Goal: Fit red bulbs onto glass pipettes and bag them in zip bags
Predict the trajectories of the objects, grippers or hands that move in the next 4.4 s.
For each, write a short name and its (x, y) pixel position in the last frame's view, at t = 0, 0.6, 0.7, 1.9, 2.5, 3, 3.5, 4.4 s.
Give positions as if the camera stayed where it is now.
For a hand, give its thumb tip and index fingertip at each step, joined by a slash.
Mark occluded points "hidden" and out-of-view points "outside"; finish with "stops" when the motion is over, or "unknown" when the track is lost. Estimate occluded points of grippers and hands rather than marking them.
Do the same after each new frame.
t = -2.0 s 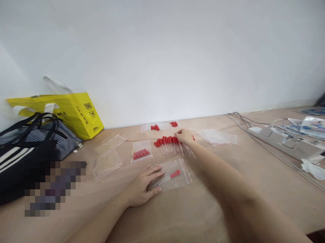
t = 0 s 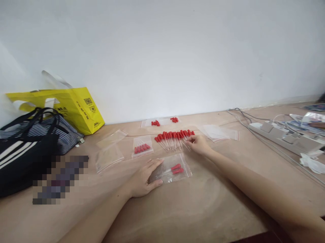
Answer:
glass pipette with red bulb: hidden (184, 137) (186, 135) (172, 165) (167, 165) stops
glass pipette with red bulb: hidden hidden hidden hidden hidden (192, 136) (196, 138) (188, 163)
right hand: (186, 143)/(186, 145) (181, 130)/(181, 131) (183, 126)/(184, 128) (176, 159)/(179, 159) (191, 142)/(190, 142) (186, 130)/(187, 131) (198, 124)/(195, 130) (195, 151)/(198, 154)

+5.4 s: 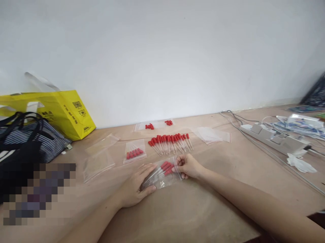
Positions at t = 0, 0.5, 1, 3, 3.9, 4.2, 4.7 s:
left hand: (154, 187)/(157, 166) (155, 184)/(158, 166) (153, 187)/(158, 168) (154, 189)/(159, 167) (151, 173)/(155, 165) (152, 174)/(155, 165) (158, 186)/(159, 170)
right hand: (170, 173)/(177, 168) (187, 136)/(188, 136) (188, 129)/(188, 129) unknown

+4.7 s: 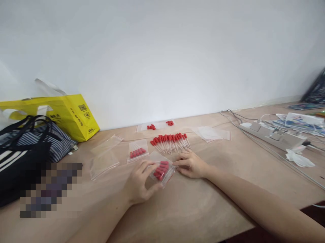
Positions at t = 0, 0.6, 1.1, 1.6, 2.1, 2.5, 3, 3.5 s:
clear zip bag: (159, 169) (158, 166) (155, 164) (156, 162) stops
left hand: (160, 182)/(161, 167) (157, 179)/(160, 180) (151, 176)/(154, 178) (157, 172)/(161, 170) (161, 169)/(165, 169) (162, 168)/(164, 169) (159, 169)/(163, 171) (154, 172)/(150, 179)
right hand: (178, 170)/(171, 167) (176, 170)/(174, 167) (171, 166)/(172, 167) (169, 164)/(173, 168) (167, 167)/(168, 168) (167, 167)/(169, 169) stops

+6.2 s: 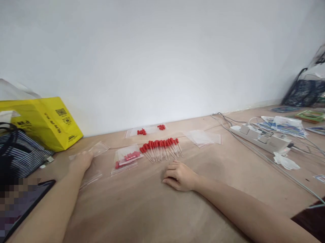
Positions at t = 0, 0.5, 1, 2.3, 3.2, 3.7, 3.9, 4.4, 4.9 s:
clear zip bag: (90, 153) (143, 179) (155, 192) (157, 187) (157, 188) (157, 187) (156, 187) (154, 190) (155, 191)
glass pipette with red bulb: hidden hidden hidden (178, 144) (177, 146) (172, 167) (161, 180) (156, 190) (151, 189)
left hand: (99, 151)/(97, 148) (128, 186)/(136, 176) (154, 205)/(156, 175) (155, 198)/(154, 173) (154, 198)/(156, 175) (154, 197)/(155, 174) (154, 197)/(155, 174) (146, 209)/(147, 180) (145, 211)/(150, 181)
right hand: (164, 183)/(165, 182) (171, 167)/(170, 169) (177, 185)/(173, 186) (172, 139)/(175, 140) (180, 133)/(180, 136) (181, 153)/(182, 156) (170, 169)/(171, 169) (166, 182)/(167, 180) (169, 168)/(168, 171)

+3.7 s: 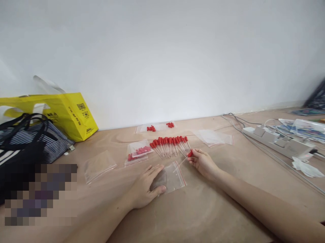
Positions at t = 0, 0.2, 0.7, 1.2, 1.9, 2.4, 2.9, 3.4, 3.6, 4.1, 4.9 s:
glass pipette with red bulb: (183, 161) (174, 171) (169, 179) (165, 178) stops
glass pipette with red bulb: hidden hidden hidden hidden (174, 144) (180, 140) (184, 164) (171, 180) (168, 180) stops
left hand: (164, 188)/(166, 167) (165, 188)/(165, 167) (158, 198)/(158, 172) (157, 199)/(160, 173) (152, 198)/(159, 175) (153, 196)/(159, 173) unknown
right hand: (190, 149)/(192, 152) (180, 163)/(181, 163) (176, 175)/(177, 174) (179, 163)/(177, 165) (169, 139)/(169, 139) (184, 129)/(184, 133) (191, 152)/(192, 155) (181, 176)/(182, 169) (176, 179)/(180, 171) (178, 140)/(178, 141) (188, 129)/(189, 136)

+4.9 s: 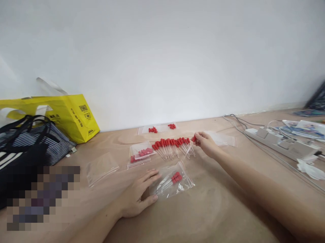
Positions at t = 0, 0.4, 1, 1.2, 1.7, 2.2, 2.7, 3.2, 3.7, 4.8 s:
glass pipette with red bulb: (190, 146) (193, 165) (177, 184) (174, 184) hidden hidden hidden hidden hidden hidden
glass pipette with red bulb: hidden hidden hidden hidden hidden hidden hidden (191, 146) (185, 146) (195, 165)
left hand: (156, 199)/(162, 176) (158, 196)/(163, 175) (158, 197)/(163, 175) (159, 196)/(163, 175) (157, 191)/(161, 172) (158, 194)/(159, 171) (158, 195)/(160, 171) (155, 196)/(161, 176) unknown
right hand: (192, 131)/(192, 138) (200, 150)/(200, 156) (186, 183)/(185, 181) (184, 180)/(186, 180) (183, 184)/(181, 178) (180, 182)/(185, 178) (179, 180)/(184, 177) (187, 145)/(188, 147) (179, 139)/(182, 141) (202, 151)/(200, 152)

